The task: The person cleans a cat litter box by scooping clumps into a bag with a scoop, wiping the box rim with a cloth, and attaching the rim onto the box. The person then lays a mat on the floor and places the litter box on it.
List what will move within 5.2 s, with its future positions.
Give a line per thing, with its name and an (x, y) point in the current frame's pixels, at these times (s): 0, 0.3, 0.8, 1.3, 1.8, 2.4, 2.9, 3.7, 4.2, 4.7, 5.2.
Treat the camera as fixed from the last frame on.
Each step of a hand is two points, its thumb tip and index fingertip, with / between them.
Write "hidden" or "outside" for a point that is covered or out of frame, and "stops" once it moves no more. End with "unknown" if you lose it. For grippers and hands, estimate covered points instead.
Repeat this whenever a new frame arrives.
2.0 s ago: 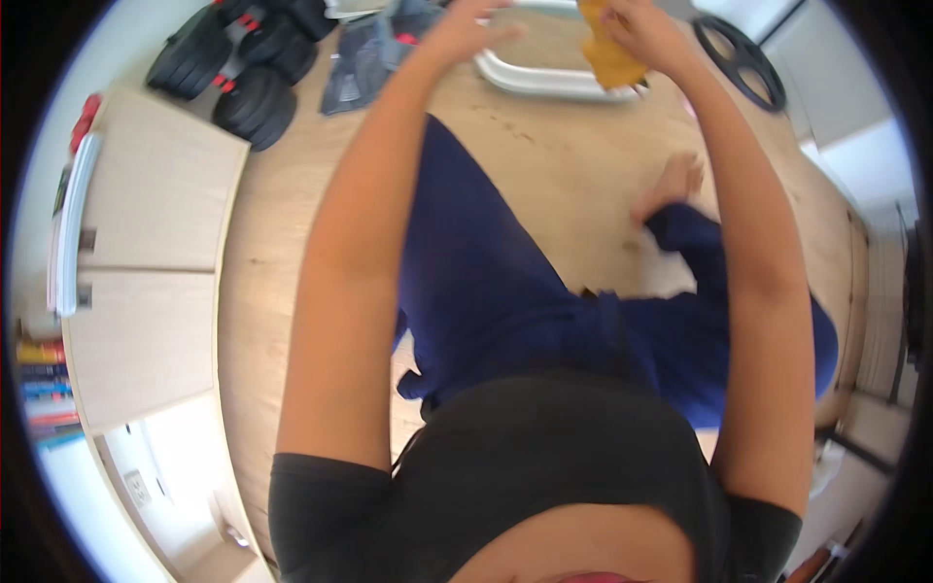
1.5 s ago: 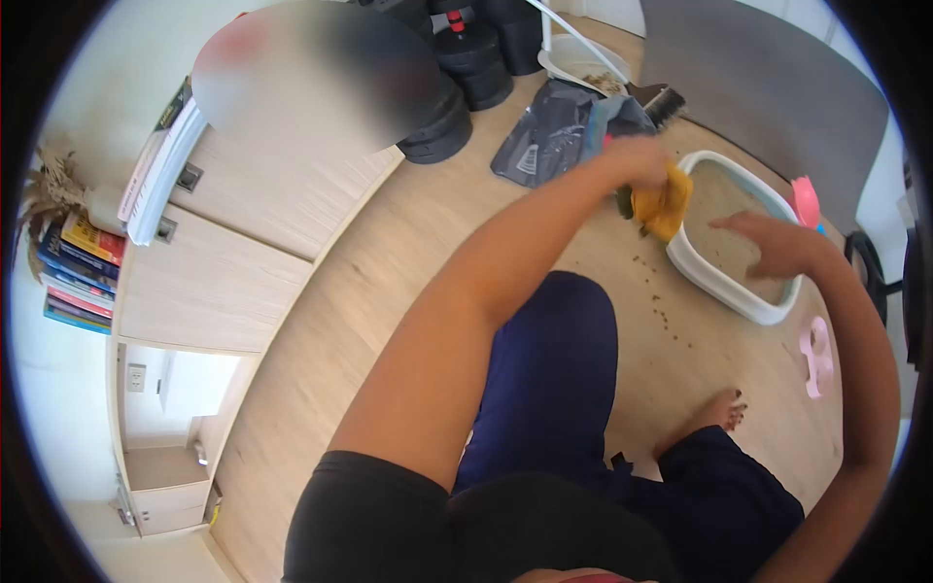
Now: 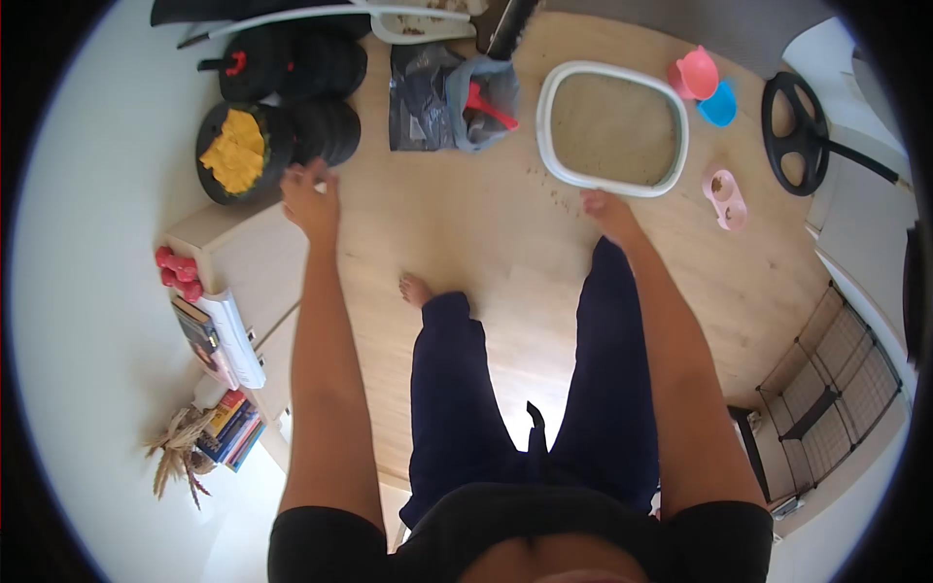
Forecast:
gray honeycomb litter mat: (700, 20) (700, 20) (700, 20) (700, 20) (700, 20) outside outside outside hidden hidden hidden
left hand: (328, 171)/(312, 160) (272, 79)/(276, 84) (243, 26)/(246, 21) (287, 32)/(302, 38) (319, 17)/(329, 22) (403, 36)/(408, 43) outside unknown
right hand: (585, 208)/(584, 196) (587, 197)/(586, 203) (391, 154)/(390, 148) (487, 225)/(497, 223) outside unknown

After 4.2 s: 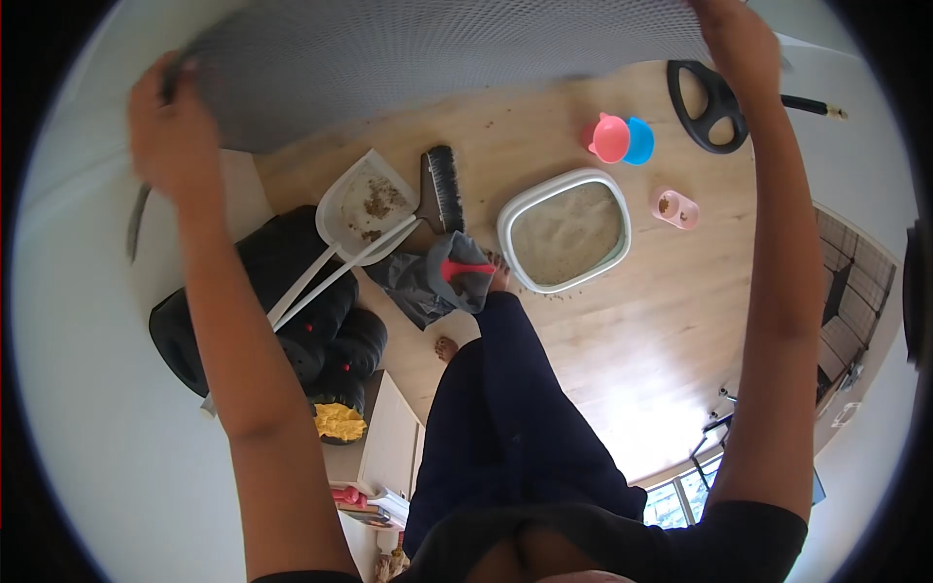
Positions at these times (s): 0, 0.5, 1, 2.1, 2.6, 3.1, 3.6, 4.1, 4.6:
gray honeycomb litter mat: (452, 44) (421, 20) (437, 28) (447, 13) (485, 174) (553, 486) (623, 448) (580, 466) (542, 500)
left hand: (187, 70)/(177, 63) (232, 69)/(213, 65) (256, 74)/(235, 73) (145, 104)/(143, 80) unknown
right hand: (690, 8)/outside outside outside unknown

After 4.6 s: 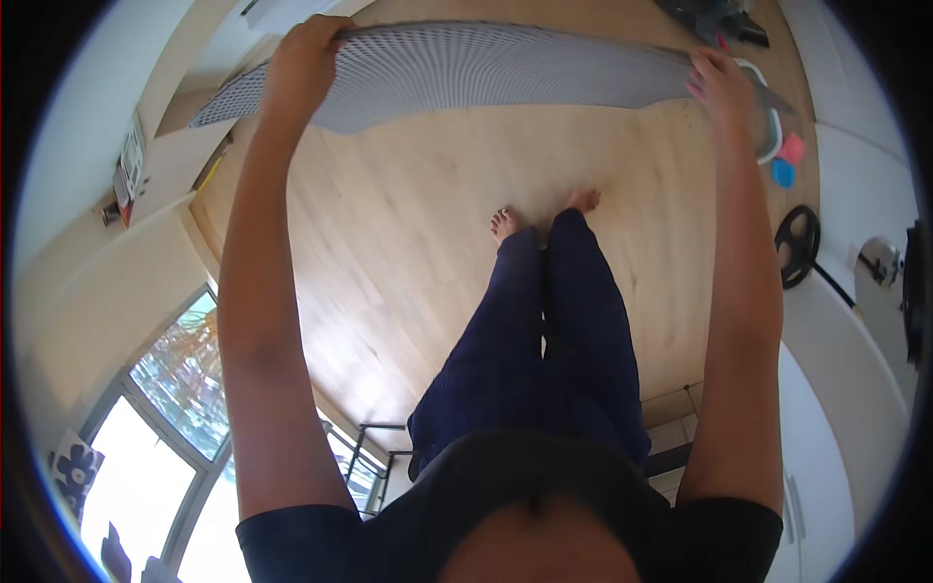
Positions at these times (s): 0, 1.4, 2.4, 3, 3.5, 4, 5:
gray honeycomb litter mat: (488, 67) (454, 124) (467, 117) (455, 95) (456, 97) (459, 106) (407, 114)
left hand: (345, 37)/(355, 22) (394, 226)/(382, 220) (419, 208)/(419, 209) (416, 201)/(412, 207) (414, 199)/(415, 201) (412, 195)/(401, 212) (677, 122)/(671, 125)
right hand: (696, 50)/(695, 49) (516, 162)/(523, 151) (529, 160)/(530, 165) (526, 159)/(531, 161) (524, 157)/(529, 161) (535, 157)/(554, 161) (724, 162)/(725, 160)

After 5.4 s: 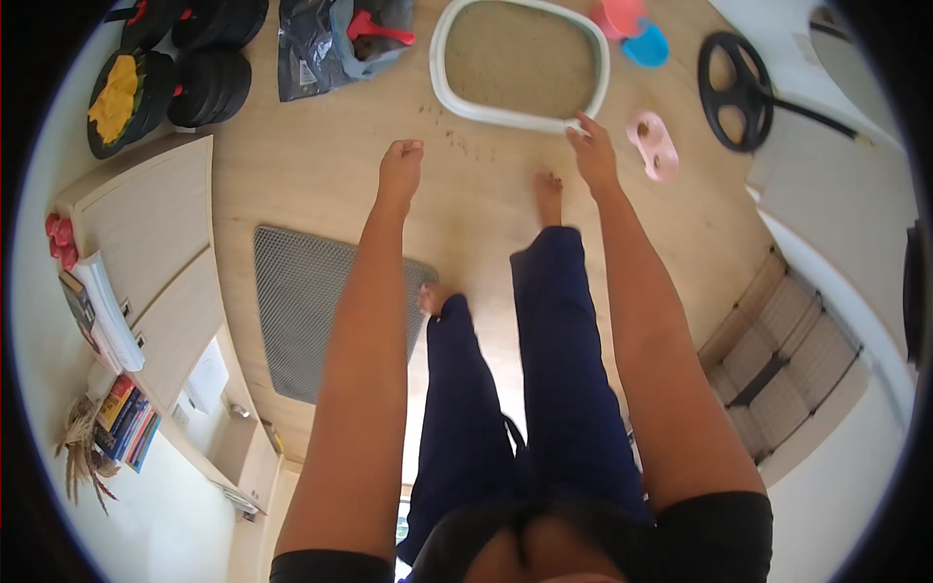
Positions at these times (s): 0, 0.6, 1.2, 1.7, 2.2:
white-rimmed litter box: (519, 61) (520, 68) (469, 129) (347, 305) (333, 323)
left hand: (421, 141)/(419, 142) (458, 41)/(438, 50) (386, 169)/(372, 164) (334, 353)/(331, 346) (331, 369)/(329, 365)
right hand: (563, 127)/(576, 108) (614, 49)/(598, 57) (573, 71)/(561, 75) (336, 240)/(357, 234) (313, 265)/(327, 259)

